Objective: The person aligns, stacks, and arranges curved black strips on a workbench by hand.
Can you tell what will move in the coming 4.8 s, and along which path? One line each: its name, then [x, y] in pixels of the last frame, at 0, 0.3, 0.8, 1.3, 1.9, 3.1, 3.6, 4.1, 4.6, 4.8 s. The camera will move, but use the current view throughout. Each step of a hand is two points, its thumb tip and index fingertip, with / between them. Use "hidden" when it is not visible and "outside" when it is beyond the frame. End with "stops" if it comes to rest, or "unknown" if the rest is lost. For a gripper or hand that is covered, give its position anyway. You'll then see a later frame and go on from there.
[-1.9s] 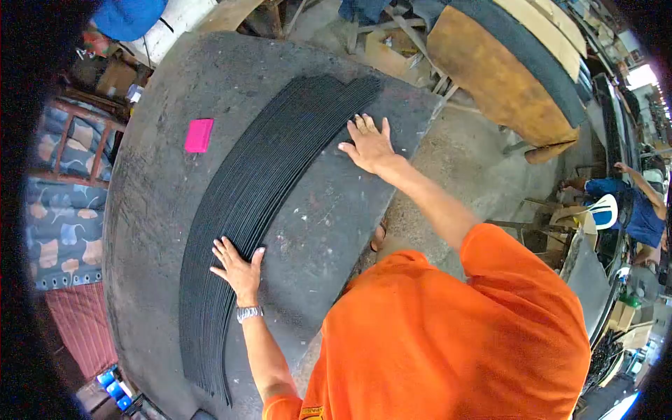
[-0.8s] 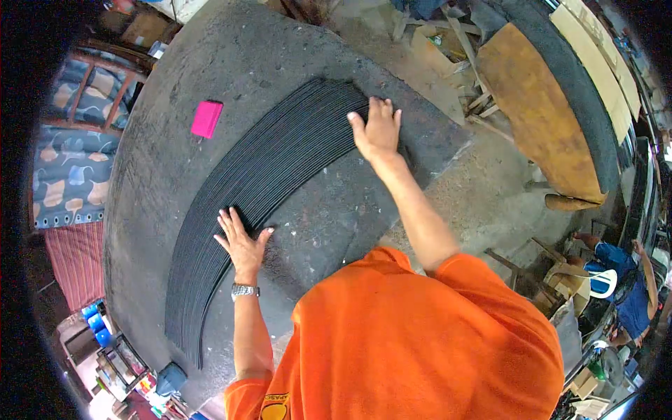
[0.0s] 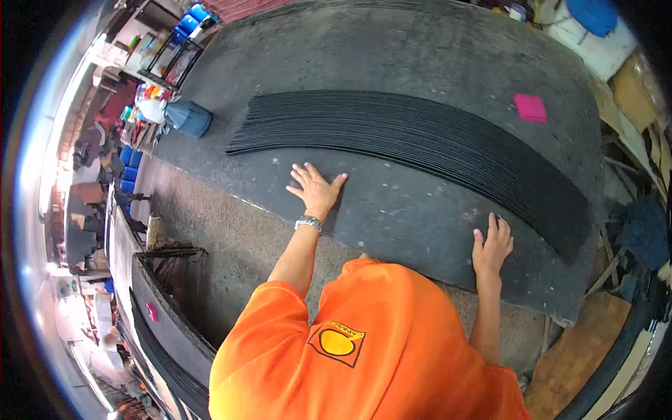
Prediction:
wide stack of curved black strips: [433, 134] [384, 123] [381, 107] [420, 120] [475, 138] [535, 170] [530, 199] [561, 328] hidden hidden
left hand: [347, 177]/[306, 165] [349, 155]/[306, 147] [356, 139]/[314, 129] [317, 133]/[287, 126] [448, 170]/[449, 126] [502, 200]/[513, 165] [495, 195]/[506, 164] [443, 352]/[463, 351] [448, 378]/[458, 375] [462, 378]/[470, 374]
right hand: [479, 232]/[494, 216] [451, 201]/[478, 194] [453, 187]/[484, 184] [479, 237]/[506, 241] [493, 234]/[517, 233] [533, 252]/[549, 251] [444, 337]/[459, 340] outside outside outside

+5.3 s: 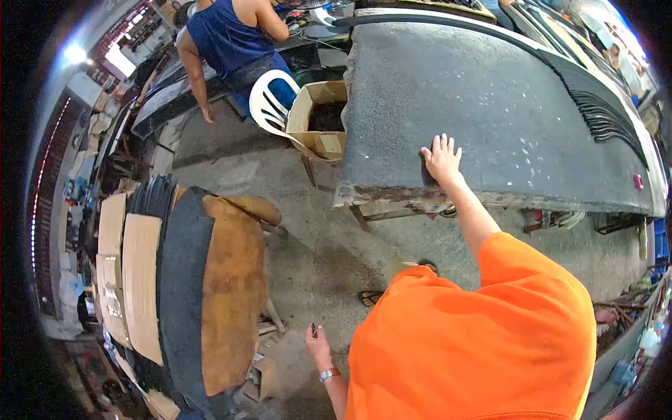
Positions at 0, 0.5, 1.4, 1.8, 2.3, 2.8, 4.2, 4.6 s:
narrow bundle of curved black strips: [478, 27] [478, 27] [478, 27] [478, 27] [478, 27] [412, 6] [402, 40] [415, 53]
left hand: [320, 325]/[312, 322] [295, 268]/[290, 262] [295, 151]/[295, 155] [299, 119]/[300, 122] [321, 51]/[319, 47] [360, 24]/[353, 9] [363, 101]/[354, 85] [366, 102]/[355, 86]
right hand: [424, 150]/[439, 136] [426, 148]/[439, 135] [441, 143]/[458, 139] [428, 101]/[446, 104] [434, 97]/[452, 99] [435, 98]/[452, 99] [428, 94]/[447, 96] [405, 154]/[424, 149]

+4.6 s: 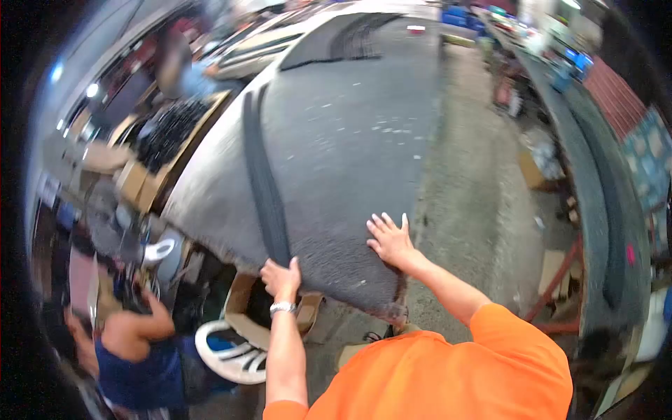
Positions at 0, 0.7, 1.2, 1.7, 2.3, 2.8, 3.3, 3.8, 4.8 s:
narrow bundle of curved black strips: [262, 184] [304, 193] [380, 218] [322, 173] [322, 133] [394, 181] [440, 233] [452, 233] [586, 184]
left hand: [295, 261]/[268, 264] [313, 250]/[285, 262] [379, 264]/[352, 283] [334, 223]/[304, 243] [342, 212]/[321, 227] [466, 245]/[466, 270] [533, 270]/[546, 289] [530, 229]/[544, 246] [570, 152]/[583, 157]
right hand: [371, 243]/[371, 223] [480, 363]/[487, 358] [528, 316]/[531, 312] [506, 237]/[507, 229] [404, 153]/[390, 142] [380, 223]/[360, 228] [360, 195]/[339, 197] [373, 188]/[344, 195] [520, 207]/[529, 224]

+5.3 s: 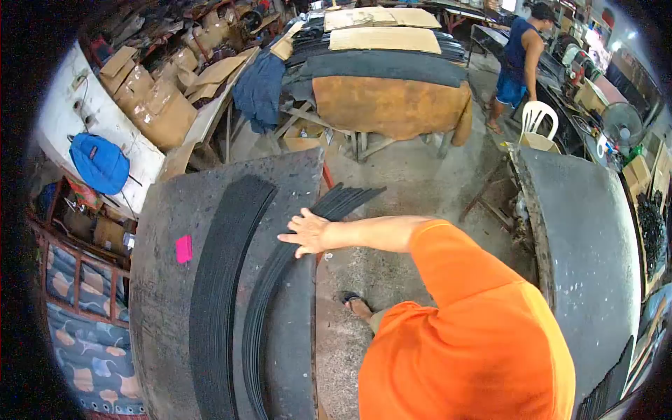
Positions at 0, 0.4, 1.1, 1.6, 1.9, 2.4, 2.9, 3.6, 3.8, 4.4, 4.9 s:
wide stack of curved black strips: [214, 304] [214, 304] [214, 304] [214, 304] [214, 304] [214, 304] [214, 304] [203, 287] [197, 300] [198, 352] [189, 372]
narrow bundle of curved black strips: hidden hidden [233, 312] [244, 350] [234, 384] [234, 357] [237, 313] [221, 296] [217, 308] [222, 365] [215, 383]

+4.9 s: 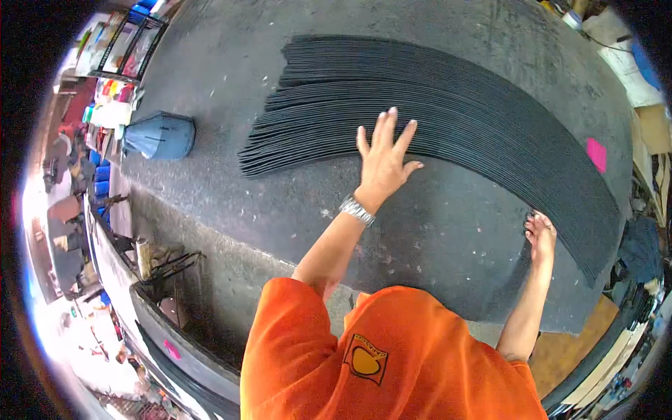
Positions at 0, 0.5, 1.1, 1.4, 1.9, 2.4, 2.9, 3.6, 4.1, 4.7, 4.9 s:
wide stack of curved black strips: [462, 89] [449, 86] [445, 86] [444, 86] [489, 112] [496, 114] [490, 108] [501, 113] [497, 114] [480, 103] [476, 100]
narrow bundle of curved black strips: [446, 142] [439, 144] [435, 151] [454, 161] stops
left hand: [417, 167]/[409, 122] [314, 143]/[288, 105] [255, 101]/[251, 94] [255, 86]/[241, 78] [329, 48]/[321, 42] [330, 63]/[320, 48] [431, 86]/[424, 59] [432, 86]/[424, 61] [429, 72]/[423, 59] [423, 65]/[423, 59] [423, 65]/[424, 60]
right hand: [536, 215]/[534, 212] [538, 215]/[535, 212] [528, 218]/[531, 213] [526, 219]/[532, 215] [515, 225]/[530, 214] [488, 227]/[497, 214] [478, 251]/[494, 232] stops

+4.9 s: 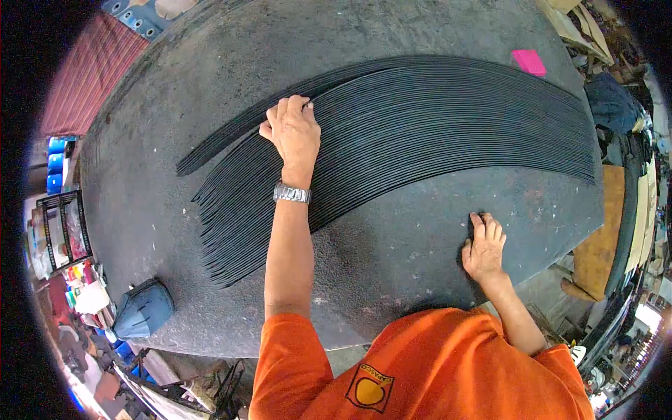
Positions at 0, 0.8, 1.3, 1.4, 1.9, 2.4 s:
wide stack of curved black strips: [383, 105] [403, 100] [446, 101] [466, 101] [489, 106] [544, 129]
narrow bundle of curved black strips: [391, 170] [391, 170] [391, 170] [391, 170] [454, 135] [501, 140]
left hand: [309, 107]/[306, 101] [313, 105]/[302, 88] [340, 112]/[315, 87] [376, 147]/[355, 106] [411, 192]/[400, 147] [545, 178]/[553, 146]
right hand: [469, 243]/[476, 214] [468, 244]/[477, 215] [469, 247]/[477, 221] [471, 249]/[477, 224] [491, 262]/[498, 239] [559, 261]/[570, 245]

